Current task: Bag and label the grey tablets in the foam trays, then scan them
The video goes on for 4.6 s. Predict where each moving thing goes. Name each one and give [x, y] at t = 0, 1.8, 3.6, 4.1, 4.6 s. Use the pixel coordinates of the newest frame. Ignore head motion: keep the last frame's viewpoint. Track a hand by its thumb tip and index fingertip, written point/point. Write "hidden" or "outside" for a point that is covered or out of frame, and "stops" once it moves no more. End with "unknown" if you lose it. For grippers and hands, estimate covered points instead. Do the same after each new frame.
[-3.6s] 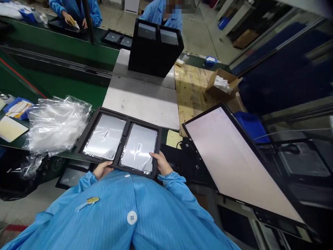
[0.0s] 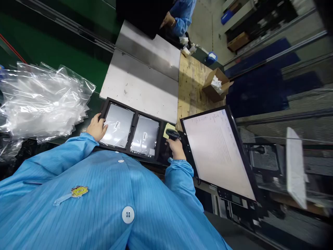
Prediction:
clear plastic bag: [118, 126] [118, 126] [118, 126] [118, 126] [119, 118]
black handheld barcode scanner: [172, 135] [165, 145] stops
right hand: [164, 140]/[163, 139] [158, 149]/[162, 147] [166, 147]/[169, 147] [172, 152]/[176, 152] [167, 151]/[171, 148]

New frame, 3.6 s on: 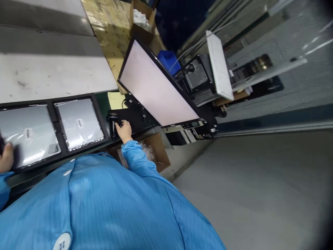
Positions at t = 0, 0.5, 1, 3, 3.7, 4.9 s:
grey tablet: [28, 135] [28, 135] [28, 135] [28, 135] [43, 131] [0, 130]
small white barcode label: [28, 133] [28, 133] [28, 133] [32, 137] [46, 130] [9, 140]
black computer mouse: [123, 123] [125, 125] [124, 123] [126, 129] stops
right hand: [116, 124]/[121, 122] [125, 125]/[130, 122] [115, 129]/[118, 122] [40, 140]/[41, 141] [52, 128]/[60, 135] [77, 138]/[81, 140]

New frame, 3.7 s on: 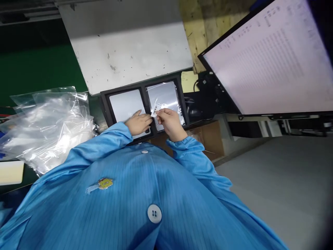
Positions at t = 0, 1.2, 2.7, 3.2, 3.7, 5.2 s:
grey tablet: [128, 111] [128, 112] [144, 112] stops
grey tablet: [164, 102] [164, 102] [164, 102] [164, 102] [164, 102] [158, 100]
clear plastic bag: [165, 103] [167, 105] [162, 104] [127, 111] [83, 120] hidden
small white barcode label: [155, 112] [144, 121] hidden hidden hidden hidden
small white barcode label: [166, 105] [166, 105] [168, 106] [171, 103] [172, 101] [187, 109]
left hand: [148, 128]/[150, 123] [132, 119]/[134, 116] [165, 113]/[157, 115] unknown
right hand: [153, 110]/[157, 116] [167, 120]/[166, 122] [164, 109]/[166, 112] [166, 108]/[166, 109] [167, 105]/[168, 106] [188, 106]/[188, 102]

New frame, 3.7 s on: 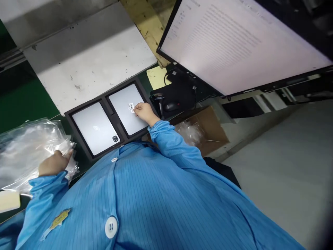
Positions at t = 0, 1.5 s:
grey tablet: [130, 109] [109, 113]
small white barcode label: [132, 108] [138, 115]
left hand: [74, 147]/[66, 154] [116, 127]/[117, 122]
right hand: [134, 111]/[134, 112] [151, 108]/[152, 104]

